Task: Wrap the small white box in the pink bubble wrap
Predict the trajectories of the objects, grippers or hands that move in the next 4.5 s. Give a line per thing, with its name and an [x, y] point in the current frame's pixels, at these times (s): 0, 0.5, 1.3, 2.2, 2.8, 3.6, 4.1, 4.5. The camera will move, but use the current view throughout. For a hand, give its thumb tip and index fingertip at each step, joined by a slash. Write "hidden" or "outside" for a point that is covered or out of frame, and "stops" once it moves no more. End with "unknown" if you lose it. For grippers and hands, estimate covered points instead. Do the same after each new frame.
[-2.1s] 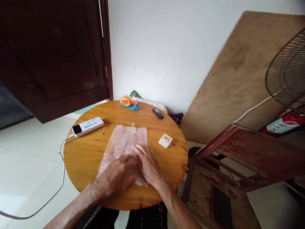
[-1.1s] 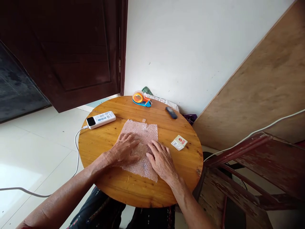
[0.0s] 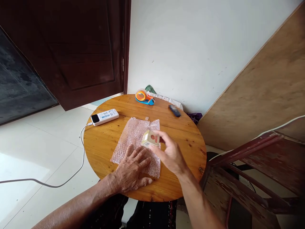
small white box with red logo: [151, 139] [144, 141] [145, 144] [144, 144] [144, 143] [145, 149] stops
pink bubble wrap sheet: [138, 146] [138, 146] [137, 144] [141, 143] [144, 137] [145, 139] [144, 140] [147, 141]
left hand: [154, 183]/[154, 159] [146, 181]/[144, 164] [139, 174]/[143, 165] [140, 161]/[142, 162] [139, 146]/[138, 147] [141, 145]/[141, 147] stops
right hand: [152, 144]/[153, 133] [147, 145]/[144, 137] [149, 149]/[146, 137] [151, 149]/[146, 135] [148, 148]/[145, 140] [149, 146]/[152, 150] [149, 146]/[152, 151] [149, 146]/[149, 145]

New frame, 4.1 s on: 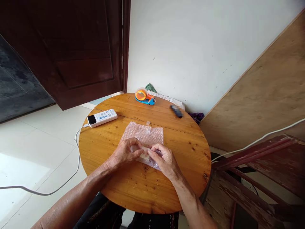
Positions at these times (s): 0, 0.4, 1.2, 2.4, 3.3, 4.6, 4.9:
small white box with red logo: [144, 154] [144, 154] [138, 152] [143, 157] [145, 158] [142, 155] [143, 156]
pink bubble wrap sheet: [143, 144] [146, 146] [142, 142] [151, 148] [147, 146] stops
left hand: [140, 151]/[140, 150] [139, 149]/[140, 149] [123, 141]/[121, 138] [138, 159]/[144, 160] [145, 157]/[146, 157] [140, 155]/[145, 142] [140, 156]/[146, 142]
right hand: [149, 150]/[152, 155] [149, 150]/[149, 149] [140, 160]/[136, 154] [170, 167]/[173, 157] [151, 152]/[155, 141] [157, 150]/[158, 146] [150, 141]/[152, 140]

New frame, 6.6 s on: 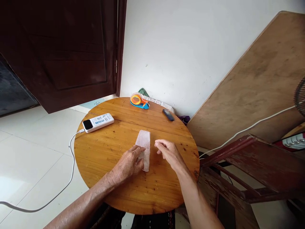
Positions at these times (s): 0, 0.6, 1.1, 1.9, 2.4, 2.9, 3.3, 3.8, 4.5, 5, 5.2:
small white box with red logo: [142, 158] [142, 158] [142, 158] [140, 161] [140, 160] [140, 158] [142, 154] [143, 152] [142, 150] stops
pink bubble wrap sheet: [143, 150] [145, 146] [143, 155] [140, 160] [141, 154] [141, 151] [142, 151] [143, 150] [142, 149] stops
left hand: [139, 161]/[146, 150] [139, 159]/[145, 152] [138, 156]/[140, 143] [136, 163]/[140, 157] [143, 149]/[140, 140] [143, 144]/[139, 136] [143, 152]/[138, 133] [143, 148]/[138, 132] [142, 143]/[139, 133] [143, 147]/[139, 132] [143, 146]/[139, 132]
right hand: [153, 142]/[152, 144] [146, 140]/[144, 140] [146, 153]/[141, 154] [148, 165]/[139, 158] [143, 149]/[142, 147] [143, 144]/[143, 137] [143, 139]/[143, 133] [146, 138]/[147, 132] [149, 146]/[144, 137] [150, 147]/[150, 131] [146, 152]/[144, 134]

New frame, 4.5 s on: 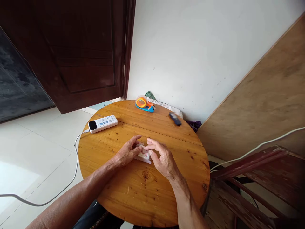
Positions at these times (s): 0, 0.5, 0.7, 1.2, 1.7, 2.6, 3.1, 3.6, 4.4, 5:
small white box with red logo: [144, 155] [143, 153] [143, 153] [143, 153] [143, 152] [143, 153] [142, 153] [143, 154] [143, 162] [140, 165]
left hand: [144, 147]/[142, 137] [145, 151]/[142, 135] [145, 150]/[143, 136] [143, 151]/[141, 136] [144, 152]/[141, 136] [139, 149]/[139, 135] [139, 151]/[139, 135] [139, 152]/[140, 137] [146, 149]/[145, 146] [141, 144]/[143, 136]
right hand: [152, 151]/[146, 141] [152, 152]/[153, 135] [148, 157]/[146, 138] [147, 156]/[144, 141] [147, 157]/[144, 142] [147, 156]/[146, 141] [148, 157]/[145, 153] [151, 146]/[149, 149] [154, 129]/[153, 133] [141, 143]/[148, 145]

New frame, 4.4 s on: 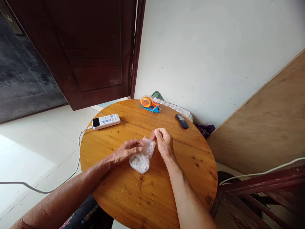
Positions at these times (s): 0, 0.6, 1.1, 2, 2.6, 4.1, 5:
small white box with red logo: [140, 163] [137, 165] [138, 159] [142, 157] [142, 157] [142, 157] [159, 150]
pink bubble wrap sheet: [142, 156] [138, 156] [141, 149] [142, 149] [144, 149] [137, 163] [134, 162]
left hand: [144, 150]/[144, 146] [140, 144]/[144, 137] [132, 136]/[136, 131] [126, 127]/[124, 123] [127, 148]/[136, 138] [142, 197]/[143, 191] [154, 192]/[151, 181]
right hand: [156, 129]/[155, 134] [141, 143]/[148, 146] [157, 133]/[155, 139] [159, 133]/[160, 137] [160, 141]/[162, 136] [161, 140]/[166, 132] [157, 152]/[158, 141]

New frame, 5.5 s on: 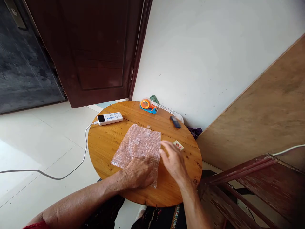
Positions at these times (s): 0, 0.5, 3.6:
left hand: [153, 178]/[150, 171] [133, 162]/[132, 158] unknown
right hand: [163, 149]/[161, 141] [150, 152]/[149, 147] [173, 148]/[179, 139]

